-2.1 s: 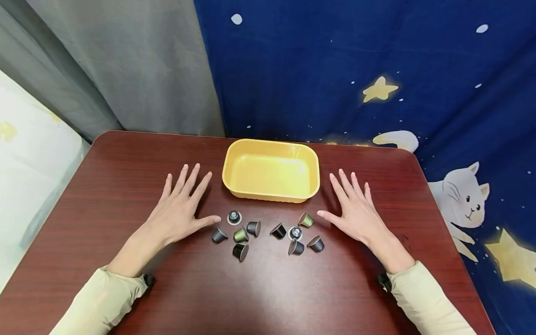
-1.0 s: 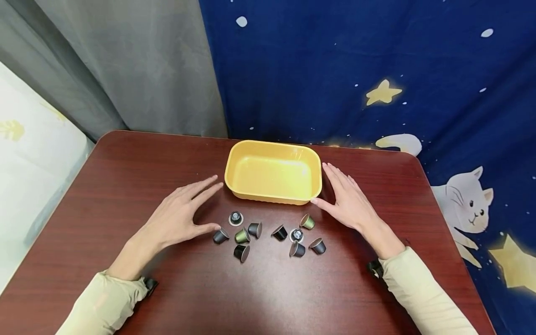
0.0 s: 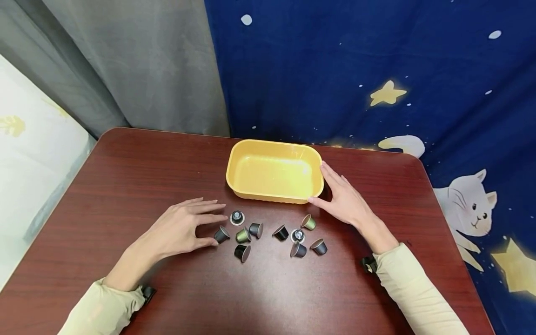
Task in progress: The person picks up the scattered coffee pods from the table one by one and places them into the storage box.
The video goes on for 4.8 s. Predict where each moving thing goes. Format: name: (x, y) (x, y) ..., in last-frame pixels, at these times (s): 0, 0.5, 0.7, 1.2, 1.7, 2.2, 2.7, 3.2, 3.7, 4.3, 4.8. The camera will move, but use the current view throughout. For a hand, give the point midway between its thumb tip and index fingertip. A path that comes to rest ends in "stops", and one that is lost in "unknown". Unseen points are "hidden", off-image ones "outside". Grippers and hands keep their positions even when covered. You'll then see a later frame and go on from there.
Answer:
dark gray coffee pod: (222, 235) (222, 235) (222, 235) (220, 239) (219, 232) (221, 225) (225, 212) (227, 198) (232, 187) (241, 176) (248, 172)
left hand: (217, 231) (217, 238) (217, 237) (216, 239) (216, 234) (217, 225) (220, 214) (224, 201) (228, 189) (236, 179) (244, 174)

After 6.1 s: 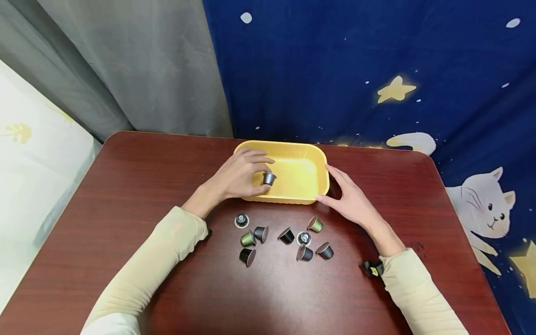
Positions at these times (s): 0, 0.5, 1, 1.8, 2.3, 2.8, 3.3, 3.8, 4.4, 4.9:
dark gray coffee pod: (269, 179) (274, 177) (275, 179) (274, 182) (277, 184) (283, 192) stops
left hand: (264, 181) (269, 180) (271, 182) (270, 184) (272, 182) (272, 180) (269, 180) (265, 182) (258, 186) (255, 190)

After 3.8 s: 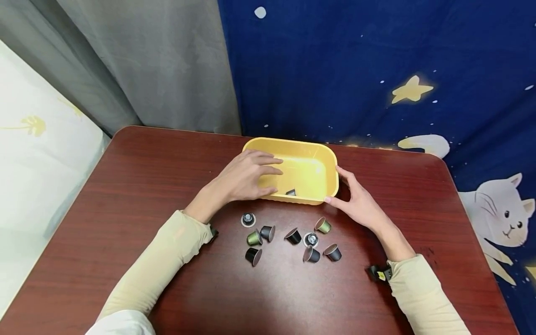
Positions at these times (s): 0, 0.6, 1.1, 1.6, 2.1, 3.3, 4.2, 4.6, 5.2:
left hand: (273, 182) (266, 185) (264, 189) (258, 198) (251, 205) (239, 216) (244, 219) (244, 221) (245, 224)

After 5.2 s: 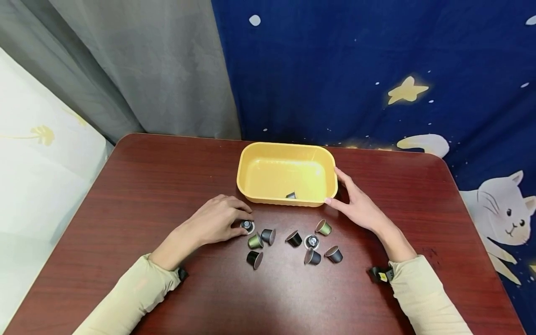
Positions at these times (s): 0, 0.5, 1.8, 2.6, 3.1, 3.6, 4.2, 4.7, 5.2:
dark coffee pod with silver rim: (247, 226) (246, 226) (255, 215) (264, 197) (270, 183) (271, 175) (276, 174) (279, 177) (280, 180)
left hand: (245, 227) (244, 226) (252, 216) (261, 198) (267, 185) (268, 177) (273, 174) (277, 178) (278, 180)

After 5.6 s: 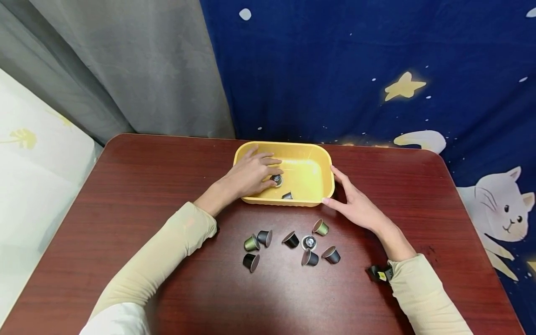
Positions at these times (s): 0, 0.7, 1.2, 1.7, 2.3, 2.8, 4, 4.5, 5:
left hand: (275, 178) (274, 180) (273, 180) (274, 179) (269, 177) (263, 181) (258, 202) (257, 210) (254, 218)

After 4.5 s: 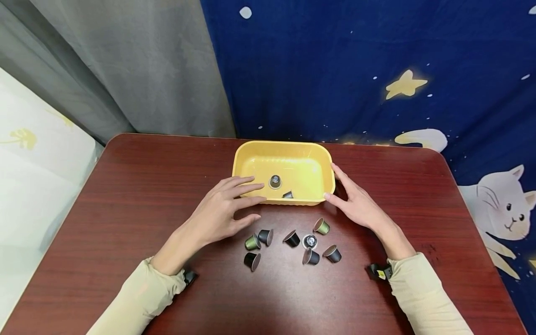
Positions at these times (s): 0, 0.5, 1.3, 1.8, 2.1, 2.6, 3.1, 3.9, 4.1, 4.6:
left hand: (258, 209) (255, 218) (250, 226) (248, 235) (249, 240) (249, 243) (247, 243) (251, 242) (251, 242) (252, 234)

